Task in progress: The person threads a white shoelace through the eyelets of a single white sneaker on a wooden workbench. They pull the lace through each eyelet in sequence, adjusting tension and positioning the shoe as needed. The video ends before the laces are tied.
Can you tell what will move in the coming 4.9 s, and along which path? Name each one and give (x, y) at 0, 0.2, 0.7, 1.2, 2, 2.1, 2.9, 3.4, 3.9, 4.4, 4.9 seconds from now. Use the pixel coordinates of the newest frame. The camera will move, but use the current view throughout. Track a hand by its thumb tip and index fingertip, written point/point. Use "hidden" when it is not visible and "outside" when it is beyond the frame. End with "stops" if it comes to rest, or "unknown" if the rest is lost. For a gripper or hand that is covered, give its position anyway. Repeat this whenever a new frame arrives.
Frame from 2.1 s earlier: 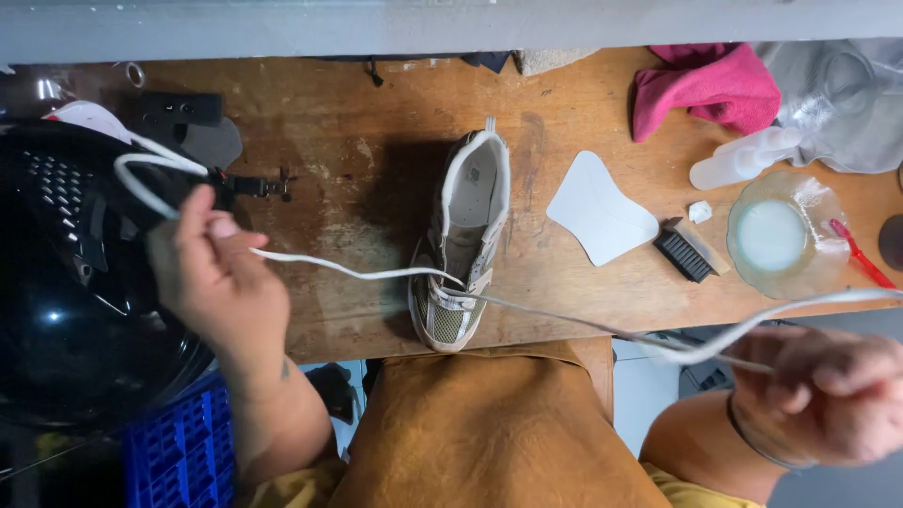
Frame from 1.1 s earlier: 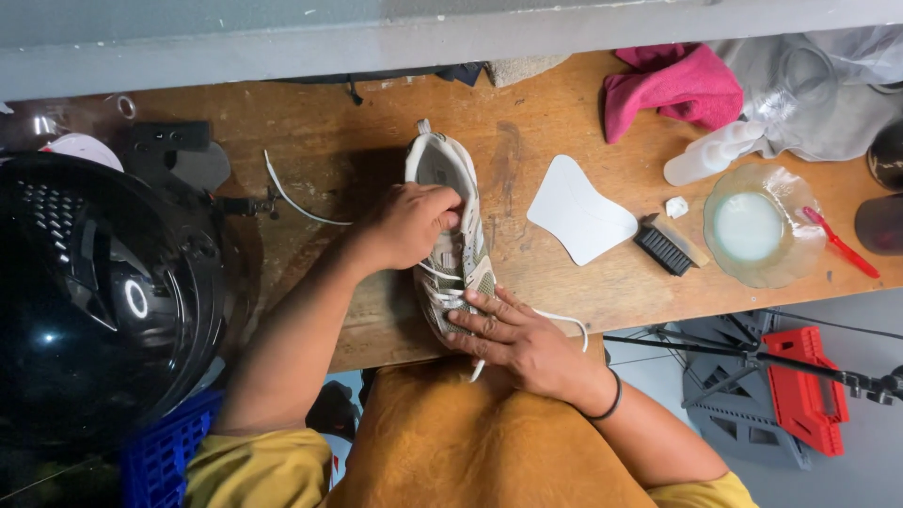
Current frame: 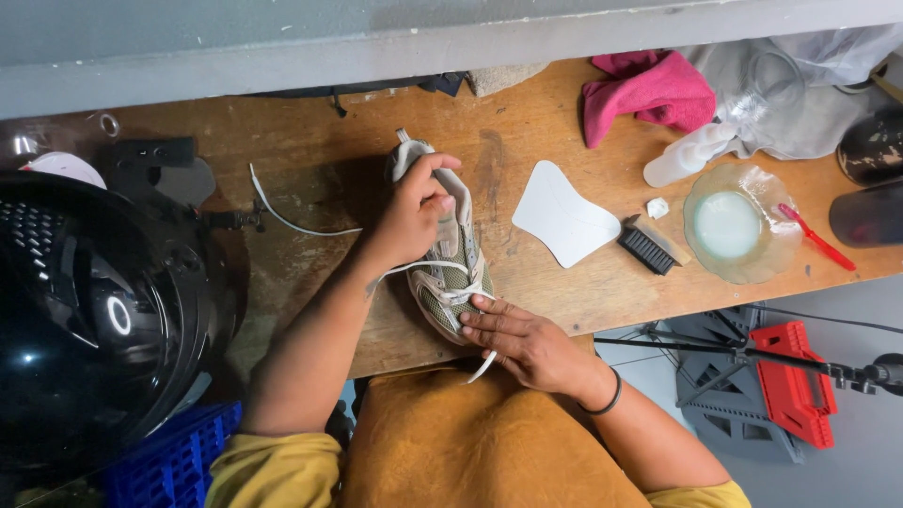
white sneaker: (446, 246) (444, 244) (440, 246) (449, 249) (447, 243) (446, 244) (437, 243) (423, 256) (431, 243) (432, 222) (432, 222)
white shoelace: (451, 285) (451, 285) (451, 285) (451, 285) (451, 285) (451, 285) (435, 292) (415, 298) (411, 286) (427, 282) (427, 271)
left hand: (449, 202)/(460, 170) (450, 196)/(461, 177) (449, 208)/(484, 166) (446, 205)/(483, 176) (423, 209)/(429, 187) (421, 214)/(429, 193) (444, 283)/(428, 284) (401, 282)/(383, 292) (418, 280)/(410, 275) (494, 334)/(506, 322) (519, 342)/(520, 332)
right hand: (478, 356)/(460, 336) (480, 352)/(462, 333) (489, 351)/(461, 333) (494, 356)/(464, 339) (565, 236)/(570, 214) (559, 235)/(578, 196) (621, 323)/(609, 306) (844, 353)/(850, 371) (781, 365)/(701, 340) (539, 319)/(536, 341) (592, 285)/(566, 282)

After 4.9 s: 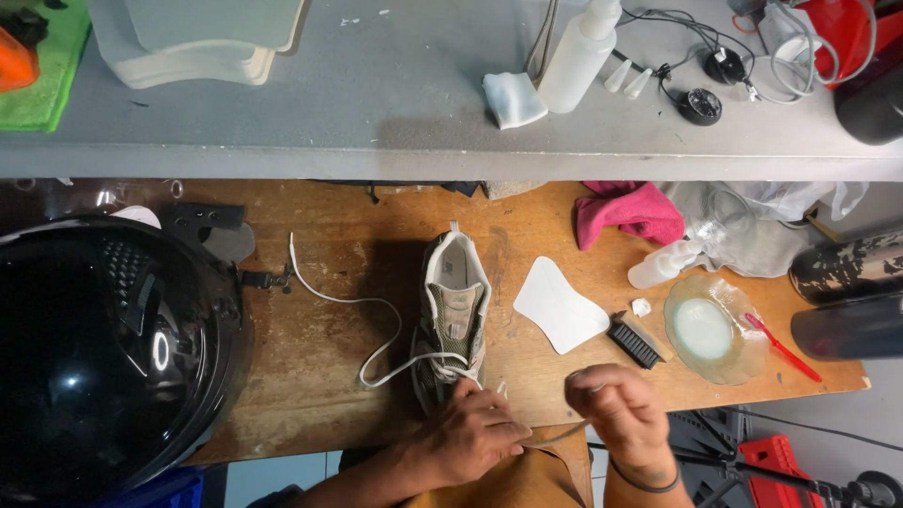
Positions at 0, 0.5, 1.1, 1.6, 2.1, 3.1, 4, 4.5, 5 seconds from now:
white sneaker: (451, 319) (451, 319) (458, 340) (457, 343) (458, 342) (462, 339) (459, 343) (455, 347) (461, 357)
white shoelace: (451, 367) (480, 380) (475, 389) (477, 393) (482, 389) (485, 385) (451, 370) hidden hidden
left hand: (521, 445)/(523, 435) (475, 394)/(479, 387) (460, 364)/(464, 371) (478, 367)/(472, 377) (472, 368)/(471, 379) (483, 366)/(485, 368) (217, 348)/(224, 338) unknown
right hand: (595, 393)/(571, 388) (497, 386)/(491, 383) (489, 385)/(489, 381) (495, 382)/(496, 385) (483, 378)/(487, 376) (495, 385)/(507, 384) (491, 398)/(497, 400) (488, 397)/(490, 396) (482, 389)/(478, 385)

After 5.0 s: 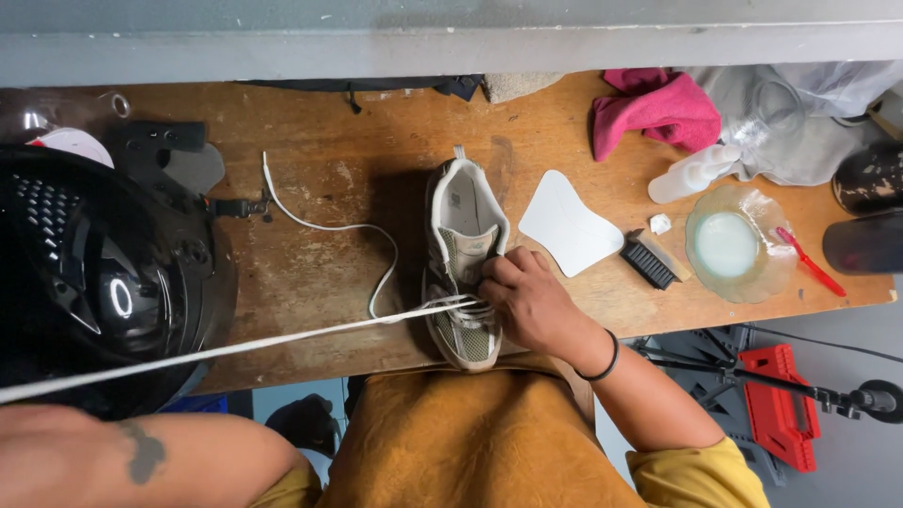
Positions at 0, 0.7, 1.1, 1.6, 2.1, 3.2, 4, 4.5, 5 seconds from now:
white sneaker: (464, 264) (462, 256) (459, 255) (461, 246) (461, 261) (465, 256) (467, 256) (471, 253) (464, 252)
white shoelace: hidden (435, 288) (422, 293) (397, 304) (451, 303) (457, 300) (459, 299) stops
right hand: (488, 296)/(483, 292) (466, 291)/(466, 285) (491, 289)/(478, 288) (414, 350)/(396, 307) (475, 285)/(472, 275) (463, 285)/(461, 285) (461, 283)/(456, 280) (476, 277)/(471, 273) (467, 270)/(463, 271)

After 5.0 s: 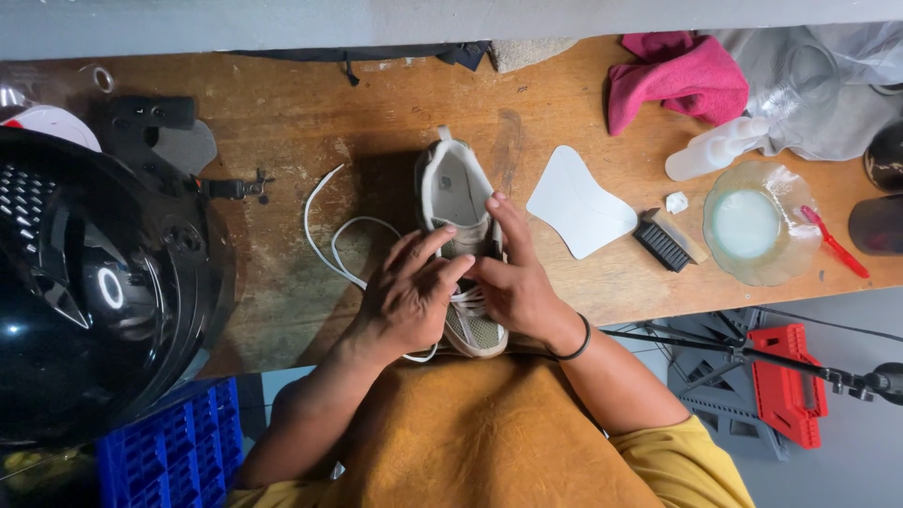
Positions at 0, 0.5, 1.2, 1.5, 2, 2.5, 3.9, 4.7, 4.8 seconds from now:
white sneaker: (463, 247) (465, 247) (466, 255) (463, 252) (469, 261) (468, 259) (462, 270) stops
white shoelace: (466, 296) (488, 281) (483, 289) (468, 297) (482, 290) (481, 301) (460, 310) stops
left hand: (456, 282)/(475, 260) (478, 292)/(464, 286) (447, 285)/(455, 306) (463, 293)/(450, 302) (468, 295)/(462, 301) (464, 281)/(454, 295) (77, 485)/(119, 463) (444, 281)/(441, 295) (447, 280)/(442, 291)
right hand: (467, 266)/(462, 266) (632, 235)/(621, 231) (749, 262)/(763, 269) (480, 283)/(474, 273) (523, 265)/(535, 268) (525, 328)/(548, 323) (466, 259)/(463, 234) (466, 260)/(468, 213) (466, 256)/(466, 208)

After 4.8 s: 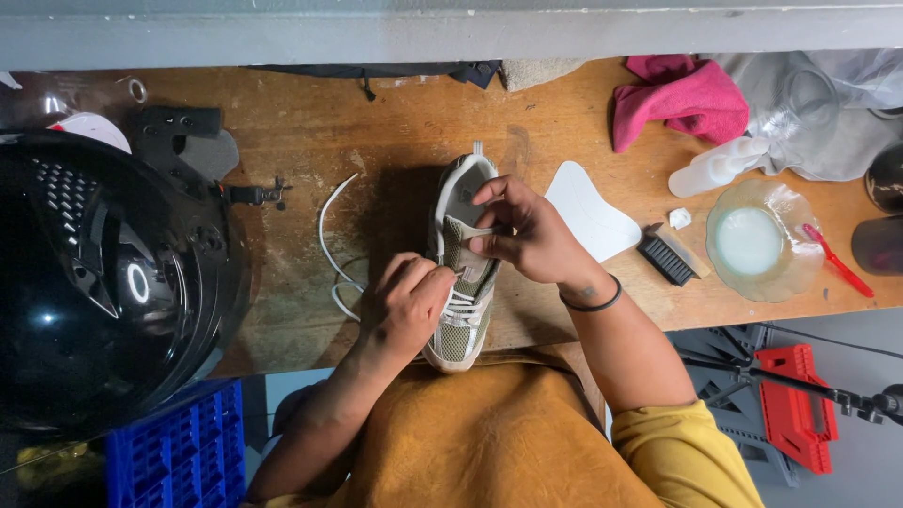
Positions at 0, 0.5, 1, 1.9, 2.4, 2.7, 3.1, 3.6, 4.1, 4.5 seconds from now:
white shoelace: (460, 305) (462, 305) (461, 306) (460, 307) (463, 307) (465, 307) (474, 299) (466, 289) (479, 299) (492, 299)
left hand: (451, 272)/(446, 283) (455, 273)/(455, 275) (443, 267)/(439, 270) (465, 262)/(463, 258) (464, 258)/(457, 257) (475, 264)/(464, 257) (488, 261)/(498, 220) (487, 241)/(498, 219) (492, 255)/(497, 256) (497, 261)/(487, 273)
right hand: (469, 251)/(470, 205) (471, 239)/(472, 194) (474, 244)/(473, 200) (460, 243)/(468, 201) (472, 268)/(472, 246) (477, 269)/(478, 263) (727, 256)/(725, 250) (853, 278)/(829, 302) (512, 276)/(511, 266) (515, 280)/(514, 277)

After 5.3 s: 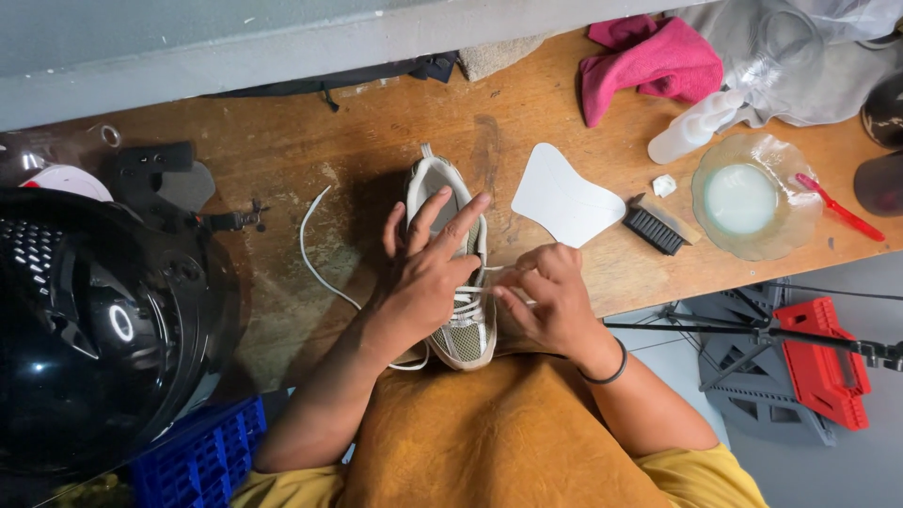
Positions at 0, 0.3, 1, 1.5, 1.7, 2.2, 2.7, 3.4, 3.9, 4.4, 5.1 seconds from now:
white shoelace: (471, 296) (472, 296) (475, 297) (444, 282) (437, 286) (428, 301) (436, 316) (464, 299) (464, 296) (474, 289) (478, 291)
left hand: (469, 261)/(471, 275) (474, 267)/(473, 274) (483, 264)/(479, 268) (306, 275)/(303, 283) (207, 306)/(208, 300) (26, 500)/(26, 479) (163, 460)/(168, 450) (476, 245)/(480, 217) (470, 228)/(476, 216) (472, 224)/(479, 211) (477, 223)/(483, 207)
right hand: (494, 288)/(501, 280) (489, 295)/(495, 288) (488, 284)/(491, 282) (483, 288)/(489, 287) (480, 295)/(481, 296) (505, 280)/(459, 273) (451, 319)/(439, 300) outside/(873, 359) (472, 284)/(472, 274) (498, 264)/(498, 259) (496, 269)/(495, 267)

